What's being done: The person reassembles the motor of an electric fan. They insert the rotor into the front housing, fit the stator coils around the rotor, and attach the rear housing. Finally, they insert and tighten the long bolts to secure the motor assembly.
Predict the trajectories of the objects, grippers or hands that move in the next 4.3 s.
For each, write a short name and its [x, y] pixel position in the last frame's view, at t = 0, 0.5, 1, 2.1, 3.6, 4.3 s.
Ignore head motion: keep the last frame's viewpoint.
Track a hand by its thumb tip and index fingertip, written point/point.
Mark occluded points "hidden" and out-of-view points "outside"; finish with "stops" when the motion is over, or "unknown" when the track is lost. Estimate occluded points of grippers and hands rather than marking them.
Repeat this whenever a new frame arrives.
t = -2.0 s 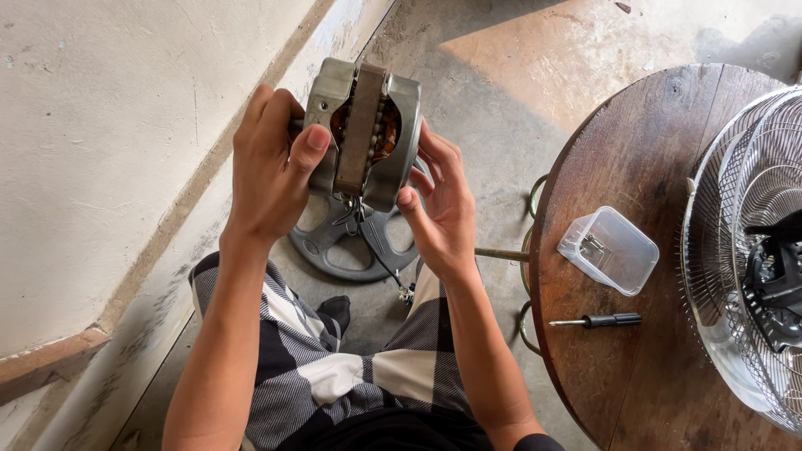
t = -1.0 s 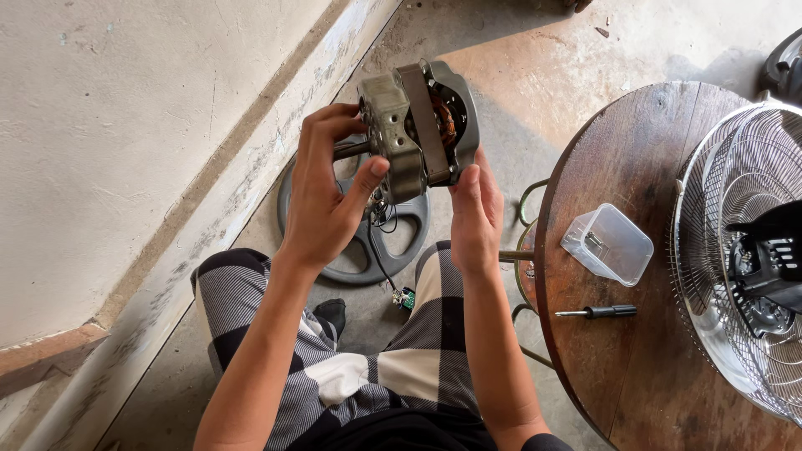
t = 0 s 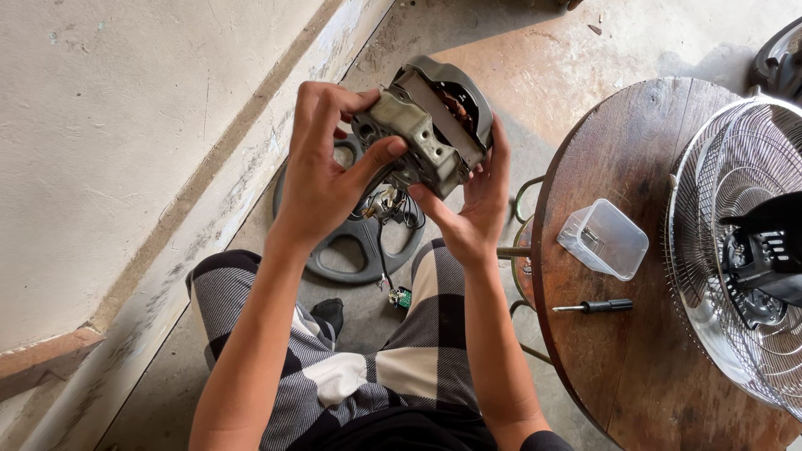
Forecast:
metal fan motor: [424, 128] [438, 125] [440, 123] [438, 119] [420, 103] [417, 98]
left hand: [408, 155]/[373, 111] [400, 82]/[415, 73] [384, 82]/[411, 78] [366, 93]/[399, 63] [368, 82]/[377, 58] [371, 72]/[377, 59]
right hand: [411, 190]/[489, 112] [420, 190]/[487, 111] [429, 185]/[490, 108] [454, 169]/[496, 103] [468, 131]/[459, 72] [467, 123]/[455, 73]

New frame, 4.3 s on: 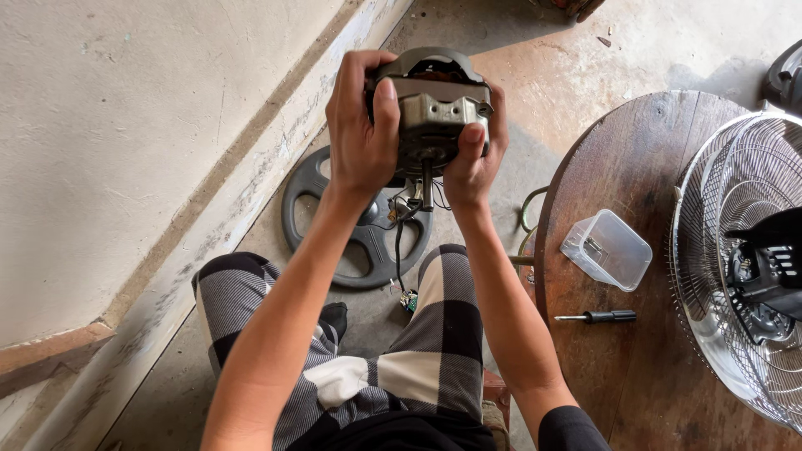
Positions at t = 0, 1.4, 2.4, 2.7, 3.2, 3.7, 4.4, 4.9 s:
metal fan motor: [429, 108] [437, 119] [439, 128] [433, 128] [425, 141] stops
left hand: [384, 81]/[390, 69] [394, 95]/[396, 78] [392, 105]/[401, 55] [377, 131]/[364, 67] [431, 246]/[398, 183] [535, 349]/[540, 308] [600, 306]/[606, 290] [564, 273]/[561, 276]
right hand: [478, 132]/[467, 83] [484, 154]/[474, 93] [466, 173]/[482, 100] [463, 179]/[496, 109] [480, 239]/[521, 189] [550, 353]/[587, 312] [624, 359]/[640, 340] [607, 300]/[613, 286]

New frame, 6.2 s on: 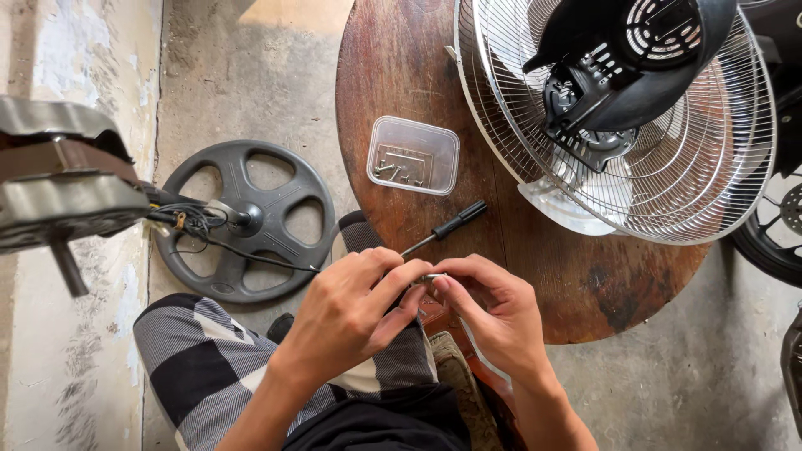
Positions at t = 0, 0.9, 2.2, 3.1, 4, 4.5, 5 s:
long silver bolt: [432, 277] [414, 309] [429, 324] [407, 313] [341, 314] [281, 340] [255, 350]
small metal nut: [420, 279] [403, 308] [423, 323] [394, 310] hidden hidden hidden
left hand: [420, 295]/[423, 264] [404, 324]/[396, 303] [416, 337]/[416, 319] [394, 325]/[389, 305] [328, 303]/[324, 308] [263, 309]/[264, 337] [225, 364]/[237, 367]
right hand: [442, 282]/[434, 271] [432, 311]/[422, 296] [446, 330]/[438, 311] [426, 318]/[421, 300] [355, 320]/[351, 310] [296, 344]/[287, 333] [280, 346]/[270, 335]

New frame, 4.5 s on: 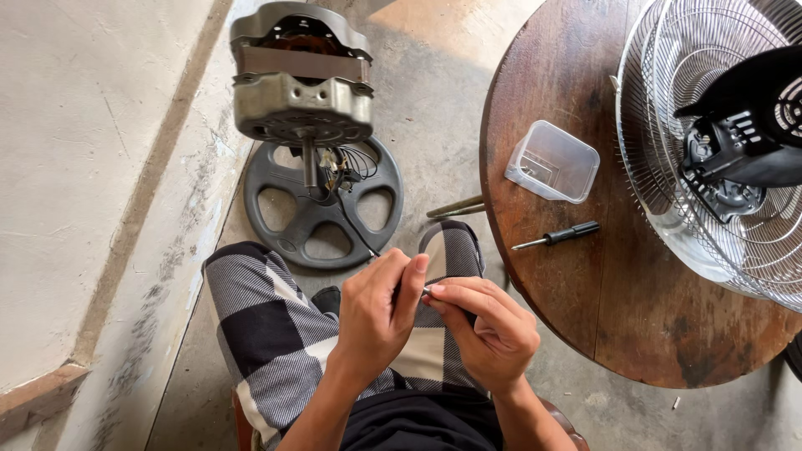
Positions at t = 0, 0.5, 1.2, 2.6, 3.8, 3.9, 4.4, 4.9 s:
long silver bolt: [427, 291] [410, 291] [405, 286] [407, 236] [364, 148] [362, 149] [372, 138] hidden
small metal nut: hidden hidden [391, 286] [321, 199] [366, 54] [365, 56] [366, 56] [365, 67]
left hand: [424, 258]/[408, 284] [394, 292]/[394, 299] [396, 298]/[394, 277] [327, 207]/[311, 189] [369, 75]/[361, 54] [369, 77]/[361, 54] [370, 76]/[360, 58] [370, 89]/[362, 66]
right hand: [435, 299]/[441, 285] [421, 297]/[425, 282] [422, 293]/[423, 276] [415, 257]/[420, 237] [372, 159]/[380, 139] [370, 159]/[378, 139] [373, 150]/[383, 129] [372, 140]/[398, 100]

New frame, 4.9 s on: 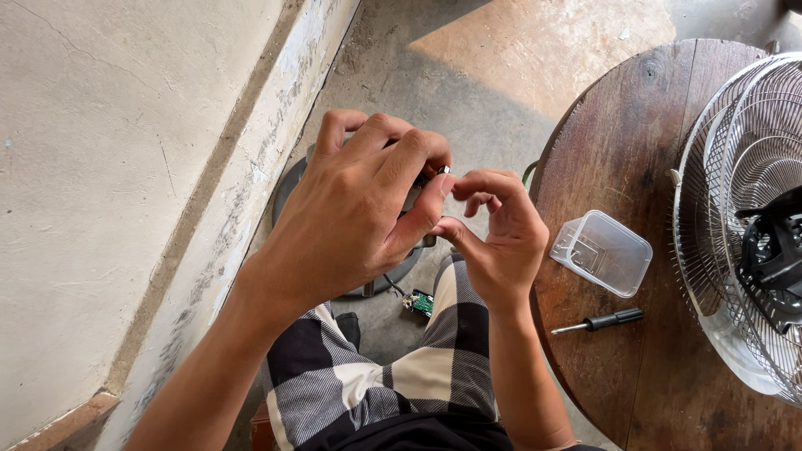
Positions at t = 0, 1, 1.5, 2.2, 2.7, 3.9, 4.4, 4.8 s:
metal fan motor: hidden [430, 186] [431, 182] [435, 183] [428, 190] [348, 201] [331, 209] [327, 210]
small metal nut: [444, 170] hidden hidden hidden hidden [342, 263] [346, 278] [349, 281]
left hand: [447, 194]/[439, 167] [442, 183]/[439, 173] [443, 191]/[437, 181] [440, 190]/[437, 178] [439, 188]/[436, 174] [345, 268]/[333, 253] [347, 283]/[343, 271] [359, 284]/[342, 273]
right hand: [435, 227]/[464, 183] [445, 228]/[435, 199] [444, 228]/[449, 207] [420, 236]/[446, 219] [434, 220]/[459, 203] [377, 250]/[421, 210] [364, 254]/[410, 214] [394, 264]/[405, 242]

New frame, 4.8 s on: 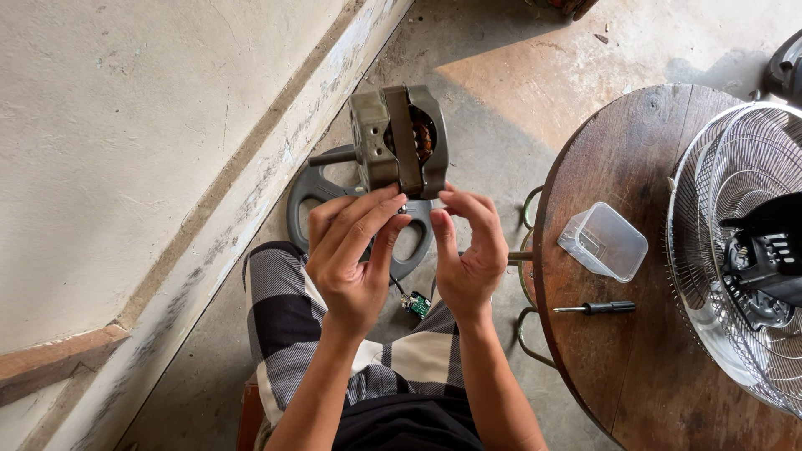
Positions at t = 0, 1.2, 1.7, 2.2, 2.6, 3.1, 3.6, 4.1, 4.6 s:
long silver bolt: hidden [432, 216] [437, 185] [430, 183] stops
small metal nut: [402, 209] hidden hidden hidden hidden hidden hidden hidden [404, 192]
left hand: [408, 216]/[401, 198] [409, 227]/[410, 217] [411, 199]/[392, 194] [413, 202]/[394, 200] [414, 205]/[396, 201] [415, 205]/[400, 203] [410, 207]/[401, 201] [402, 192]/[381, 188] [400, 193]/[388, 187]
right hand: [433, 214]/[448, 192] [437, 218]/[438, 207] [438, 192]/[450, 179] [433, 193]/[444, 179] [433, 188]/[447, 173] [434, 185]/[448, 171] [435, 182]/[448, 170] [440, 179]/[448, 170] [441, 184]/[446, 170]

